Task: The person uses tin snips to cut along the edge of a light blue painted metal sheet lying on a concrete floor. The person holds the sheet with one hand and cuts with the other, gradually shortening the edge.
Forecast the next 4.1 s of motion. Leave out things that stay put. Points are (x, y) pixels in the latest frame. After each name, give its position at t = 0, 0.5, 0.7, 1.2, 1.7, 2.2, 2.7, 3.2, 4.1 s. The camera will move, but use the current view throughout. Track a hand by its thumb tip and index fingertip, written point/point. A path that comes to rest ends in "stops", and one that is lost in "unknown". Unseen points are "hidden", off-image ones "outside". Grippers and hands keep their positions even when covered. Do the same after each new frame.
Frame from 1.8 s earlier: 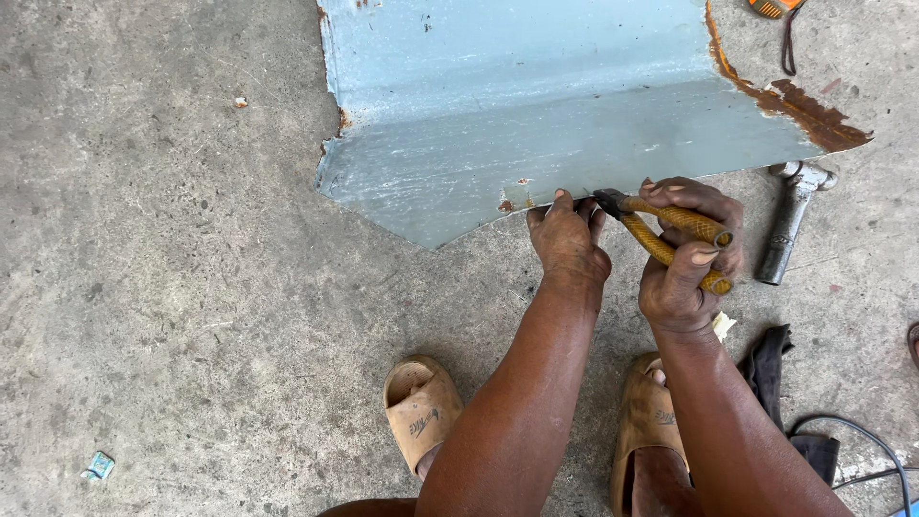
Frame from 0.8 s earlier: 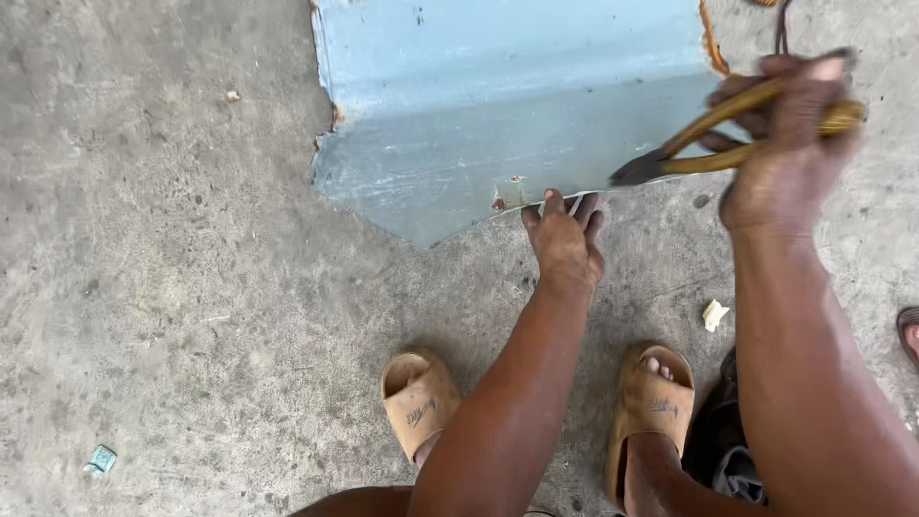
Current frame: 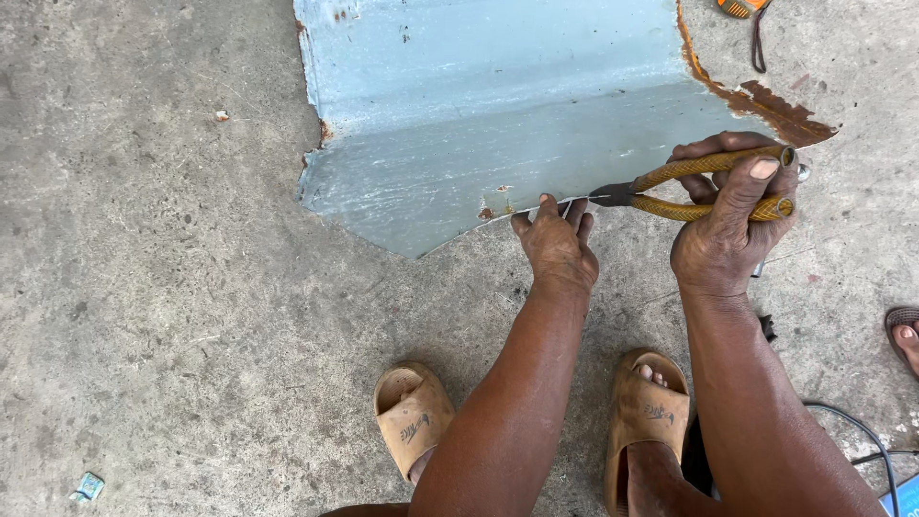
yellow-handled snips: (681, 190) (677, 199) (677, 203) (665, 217) (627, 181) (717, 153) (711, 172) (694, 187) (688, 206)
left hand: (546, 201)/(519, 212) (547, 198)/(517, 209) (550, 196)/(518, 210) (549, 197)/(518, 207) (542, 209)/(517, 219) (560, 203)/(521, 214) (563, 192)/(519, 207) (559, 187)/(524, 193) (560, 184)/(523, 192)
right hand: (768, 157)/(732, 145) (752, 186)/(726, 149) (755, 196)/(734, 150) (719, 208)/(688, 181) (653, 128)/(627, 147) (811, 82)/(763, 88) (804, 147)/(778, 115) (767, 172)/(734, 140) (737, 207)/(722, 172)

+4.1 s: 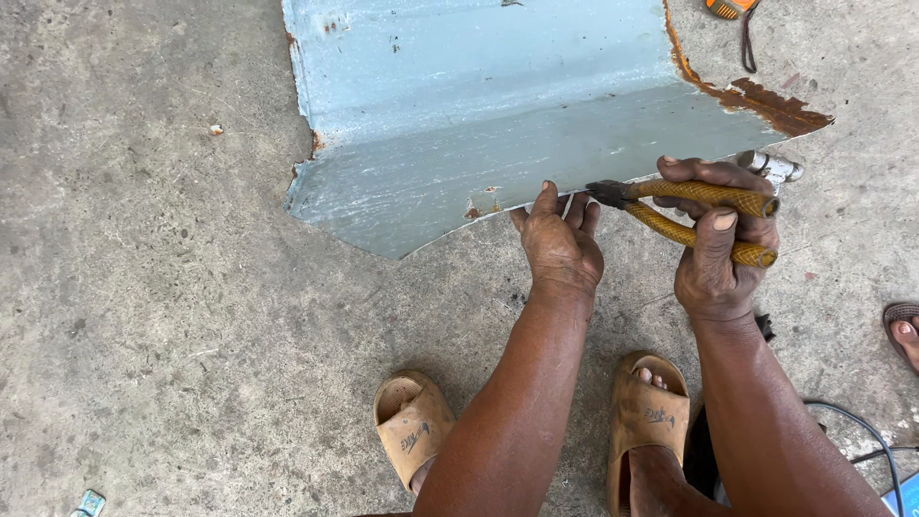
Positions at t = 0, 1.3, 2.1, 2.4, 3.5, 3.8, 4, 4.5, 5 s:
light blue metal sheet: (488, 90) (485, 93) (487, 91) (487, 88) (488, 91) (488, 93) (490, 88) (489, 62) (485, 76)
yellow-handled snips: (675, 211) (736, 167) (703, 192) (689, 201) (680, 211) (687, 208) (689, 207) (675, 205) (635, 141)
left hand: (551, 190)/(516, 198) (557, 189)/(555, 184) (557, 178)/(557, 176) (557, 177)/(557, 174) (558, 179)/(559, 174) (563, 178)/(562, 173) (564, 178)/(563, 173) (565, 179)/(568, 176) (558, 201)/(565, 193)
right hand: (722, 212)/(708, 176) (837, 133)/(792, 95) (779, 182)/(747, 145) (740, 207)/(719, 168) (715, 218)/(701, 180) (722, 217)/(712, 176) (726, 217)/(710, 177) (700, 199)/(671, 190) (649, 55)/(620, 89)

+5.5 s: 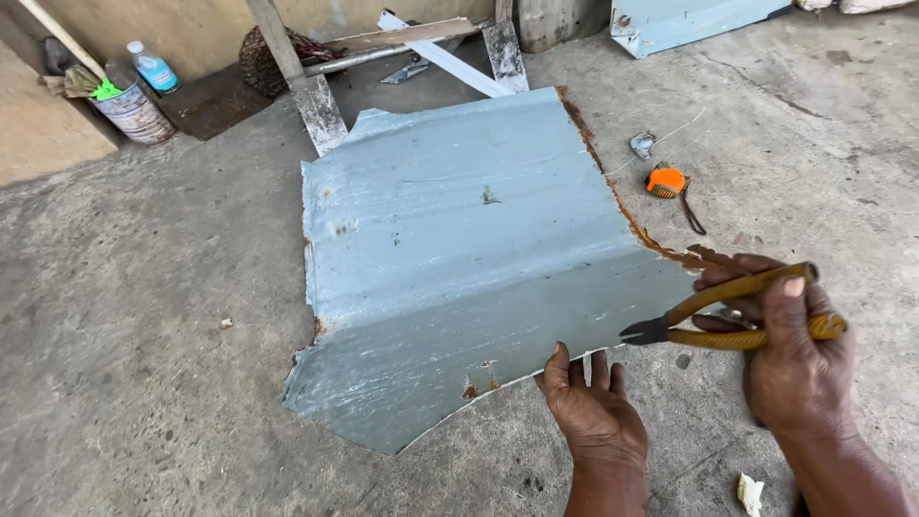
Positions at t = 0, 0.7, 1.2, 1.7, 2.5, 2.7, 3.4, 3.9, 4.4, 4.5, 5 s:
yellow-handled snips: (717, 317) (716, 342) (701, 345) (702, 367) (669, 361) (677, 367) (732, 371) (729, 368) (703, 375) (701, 380) (700, 402)
left hand: (561, 352)/(560, 349) (560, 349)/(565, 341) (560, 351)/(558, 341) (557, 351)/(562, 340) (524, 386)/(507, 393) (528, 387)/(527, 391) (535, 376)/(528, 376) (543, 372)/(534, 373) (541, 372)/(544, 371) (541, 372)/(546, 372) (544, 368)/(540, 365)
right hand: (791, 277)/(742, 260) (792, 316)/(754, 296) (769, 326)/(730, 305) (745, 357)/(724, 337) (699, 304)/(661, 306) (730, 306)/(683, 301) (826, 324)/(770, 317) (809, 328)/(770, 330) (777, 347)/(744, 346) (776, 355)/(737, 357) (750, 389)/(702, 377)

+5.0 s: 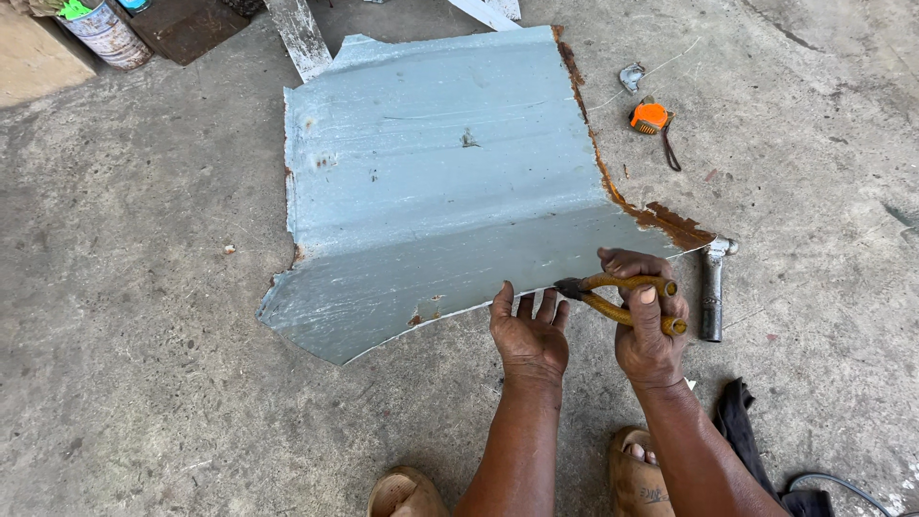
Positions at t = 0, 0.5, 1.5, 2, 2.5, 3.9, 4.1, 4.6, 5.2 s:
yellow-handled snips: (615, 297) (587, 256) (606, 322) (595, 321) (684, 339) (695, 318) (698, 320) (707, 324) (709, 338)
left hand: (509, 281)/(508, 281) (511, 284)/(511, 287) (516, 307)/(522, 325) (518, 327)/(512, 338) (501, 336)/(504, 340) (521, 359)/(519, 360) (509, 325)/(502, 323) (463, 364)/(468, 366) (443, 356)/(461, 356)
right hand: (649, 285)/(620, 279) (592, 209)/(575, 238) (595, 290)/(589, 298) (592, 286)/(592, 288) (685, 306)/(675, 299) (704, 281)/(684, 268) (713, 283)/(690, 269) (735, 292)/(704, 269) (740, 300)/(707, 275)

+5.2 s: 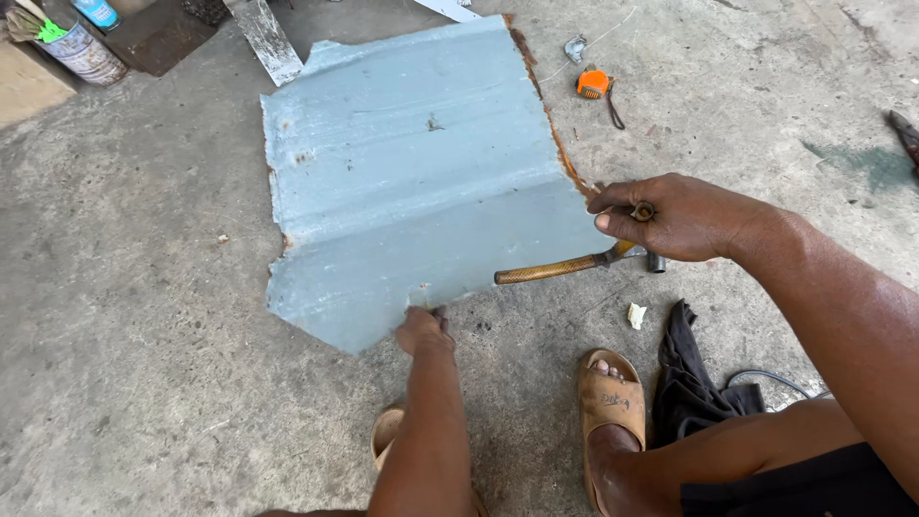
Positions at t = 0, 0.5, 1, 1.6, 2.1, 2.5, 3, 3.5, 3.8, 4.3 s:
light blue metal sheet: (415, 181) (428, 197) (426, 196) (426, 196) (424, 194) (414, 193) stops
yellow-handled snips: (589, 256) (587, 253) (571, 259) (573, 243) (588, 199) (623, 195) (598, 220) (592, 212) (590, 214) (585, 219)
left hand: (415, 310)/(431, 309) (431, 331)/(443, 333) (512, 286)/(524, 284) (530, 241)/(537, 213) (486, 301)/(495, 301) (466, 285)/(461, 285) (455, 275)/(448, 286) (478, 261)/(472, 261) stops
right hand: (600, 223)/(589, 212) (600, 219)/(590, 215) (591, 213)/(586, 223) (566, 178)/(562, 208) (653, 116)/(592, 141) (664, 125)/(641, 142) (652, 168)/(616, 194) (640, 169)/(606, 192) (638, 171)/(605, 198) (631, 178)/(607, 203)

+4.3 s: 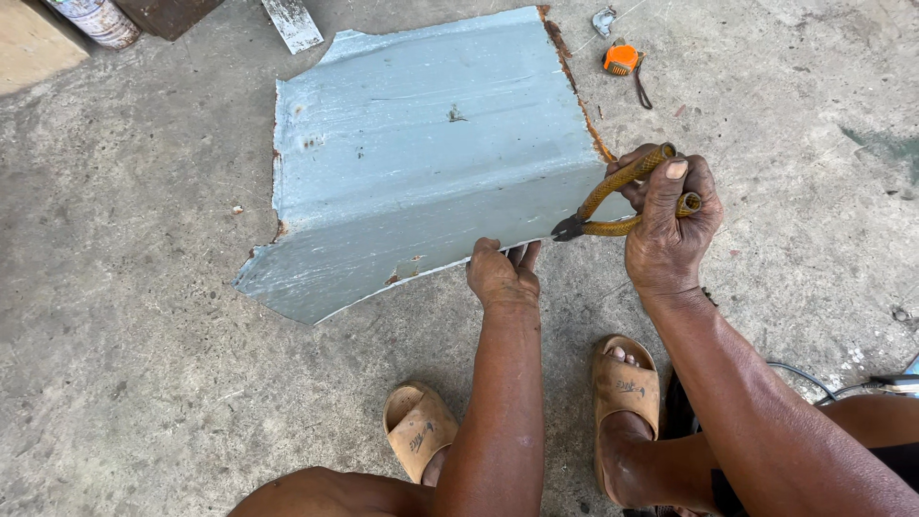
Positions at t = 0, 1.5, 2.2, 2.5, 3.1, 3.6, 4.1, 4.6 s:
light blue metal sheet: (431, 164) (434, 183) (433, 176) stops
left hand: (497, 242)/(491, 240) (517, 254)/(504, 256) (517, 248)/(527, 252) (517, 247)/(527, 251) (513, 238)/(529, 241) (515, 237)/(533, 238) stops
right hand: (677, 158)/(646, 184) (660, 112)/(655, 116) (678, 134)/(658, 157) (663, 148)/(645, 170) (672, 155)/(655, 178) (658, 162)/(644, 177) (663, 169)/(648, 175) (660, 170)/(636, 173)

